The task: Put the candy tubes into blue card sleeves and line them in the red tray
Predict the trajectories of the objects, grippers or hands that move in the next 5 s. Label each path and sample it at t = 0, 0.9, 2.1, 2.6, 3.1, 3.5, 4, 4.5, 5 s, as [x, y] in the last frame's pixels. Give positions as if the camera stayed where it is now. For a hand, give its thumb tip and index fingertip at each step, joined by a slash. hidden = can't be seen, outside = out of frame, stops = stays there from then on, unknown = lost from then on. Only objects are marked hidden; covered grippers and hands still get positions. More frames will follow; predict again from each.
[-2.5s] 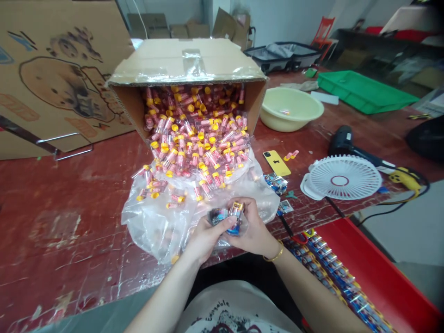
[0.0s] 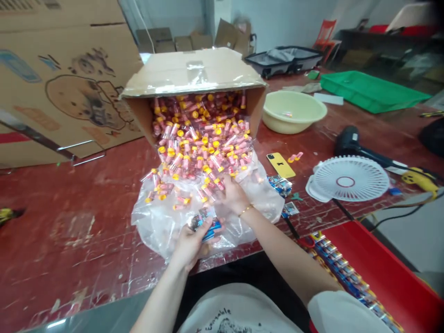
stack of blue card sleeves: [206, 223] [219, 224] [231, 221] [228, 222] [225, 222] [222, 223] [210, 224] [215, 218] [214, 219]
pink candy tube with yellow cap: [220, 185] [236, 200] [287, 222] outside hidden hidden hidden hidden hidden
pink candy tube with yellow cap: hidden hidden hidden hidden hidden hidden [234, 185] [230, 194] [234, 191]
left hand: [216, 218]/[216, 217] [229, 215]/[232, 215] [236, 208]/[239, 206] unknown
right hand: [220, 192]/[220, 178] [236, 202]/[240, 194] [273, 238]/[292, 216] outside outside [253, 200]/[253, 195] [234, 187]/[234, 181] [230, 195]/[236, 194] [238, 192]/[242, 189]

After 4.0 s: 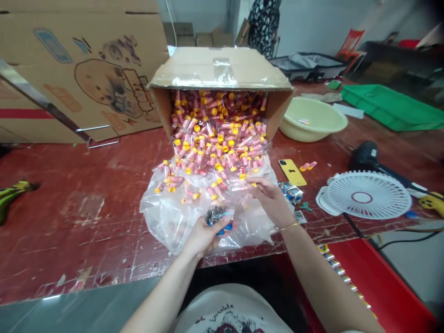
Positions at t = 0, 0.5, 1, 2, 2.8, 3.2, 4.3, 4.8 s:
stack of blue card sleeves: [220, 221] [226, 216] [225, 217] [228, 220] [229, 219] [229, 216] [235, 221] [243, 222]
pink candy tube with yellow cap: [248, 186] [247, 193] [250, 192] [245, 204] [243, 198] [239, 203] [289, 231] outside
left hand: [231, 217]/[231, 219] [242, 222]/[235, 215] [238, 216]/[235, 214] [239, 222]/[236, 217] [241, 220]/[240, 219] [242, 209]/[244, 208] [245, 213]/[245, 212] unknown
right hand: [249, 188]/[248, 182] [247, 195]/[253, 194] [254, 193]/[258, 191] [241, 205]/[249, 202] [242, 183]/[244, 189] [241, 203]/[245, 199] [275, 244]/[294, 224] outside

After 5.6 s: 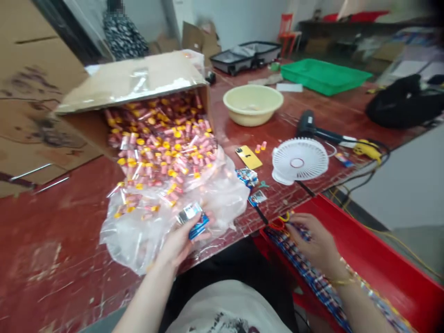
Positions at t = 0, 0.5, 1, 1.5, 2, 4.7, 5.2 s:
stack of blue card sleeves: [194, 220] [168, 223] [172, 221] [177, 221] [175, 222] hidden hidden
pink candy tube with yellow cap: hidden [195, 180] [182, 186] [178, 200] [187, 211] outside outside
left hand: [203, 215]/[203, 211] [173, 215]/[181, 213] [184, 217]/[185, 215] [188, 220]/[189, 218] [182, 209]/[192, 206] unknown
right hand: [297, 230]/[298, 226] [194, 180]/[192, 175] [186, 187]/[186, 183] [179, 193]/[182, 192] [182, 228]/[186, 202] outside outside

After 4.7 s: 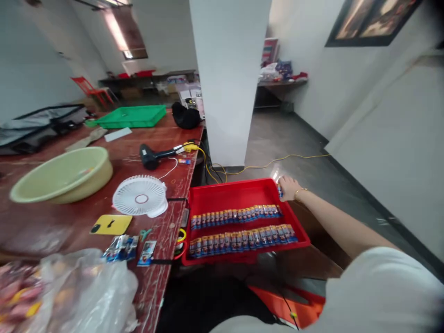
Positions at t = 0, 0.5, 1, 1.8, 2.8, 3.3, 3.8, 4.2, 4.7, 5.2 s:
pink candy tube with yellow cap: [280, 190] [277, 210] hidden hidden hidden hidden hidden hidden hidden hidden
pink candy tube with yellow cap: hidden hidden hidden outside outside outside outside [205, 223] hidden hidden
right hand: [281, 201]/[277, 185] [283, 218]/[276, 203] [256, 195]/[255, 183] outside/[44, 324] outside outside outside [203, 229]/[204, 215] [190, 233]/[192, 220] outside/[6, 329]

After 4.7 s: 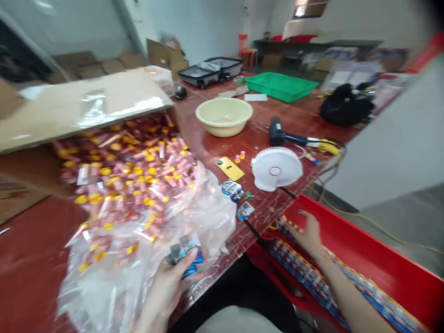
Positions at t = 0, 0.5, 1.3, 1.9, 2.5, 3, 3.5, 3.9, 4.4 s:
stack of blue card sleeves: [186, 254] [163, 259] [167, 264] [170, 261] [181, 288] [190, 313] [140, 290] [146, 279] [160, 272]
pink candy tube with yellow cap: hidden hidden [167, 248] [188, 243] [298, 224] hidden hidden hidden hidden
pink candy tube with yellow cap: hidden hidden hidden hidden hidden hidden [151, 230] [152, 234] [156, 239]
left hand: [197, 252]/[193, 250] [174, 250]/[175, 248] [173, 247]/[184, 241] [183, 247]/[190, 242] unknown
right hand: [283, 222]/[292, 215] [185, 187]/[184, 181] [171, 248]/[178, 235] [183, 264]/[186, 231] [289, 227]/[302, 219] [273, 222]/[282, 216] [154, 231]/[145, 226] [153, 241]/[150, 226] [159, 244]/[159, 240]

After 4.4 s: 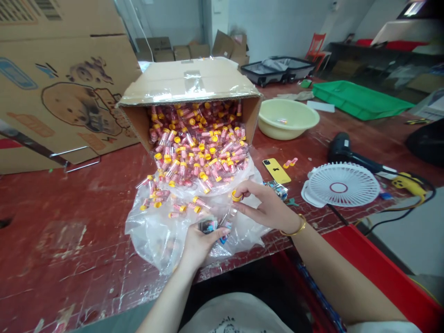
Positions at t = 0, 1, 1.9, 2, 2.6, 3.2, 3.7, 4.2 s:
stack of blue card sleeves: [215, 229] [224, 228] [225, 238] [227, 239] [197, 241] [190, 236] [206, 231] [208, 233]
pink candy tube with yellow cap: [235, 201] [241, 222] [328, 250] [331, 251] hidden hidden hidden hidden
pink candy tube with yellow cap: hidden hidden hidden hidden hidden [211, 199] [216, 224] [225, 227]
left hand: [228, 231]/[218, 233] [239, 225]/[238, 223] [242, 236]/[230, 231] [242, 237]/[231, 231] [209, 230]/[209, 233] [212, 238]/[202, 238] [219, 220]/[222, 219] [224, 228]/[226, 226]
right hand: [237, 205]/[238, 202] [233, 238]/[241, 212] [320, 254]/[336, 251] [316, 252]/[334, 248] [231, 210]/[230, 205] [210, 213]/[213, 190] [211, 261]/[215, 216] [219, 242]/[227, 215]

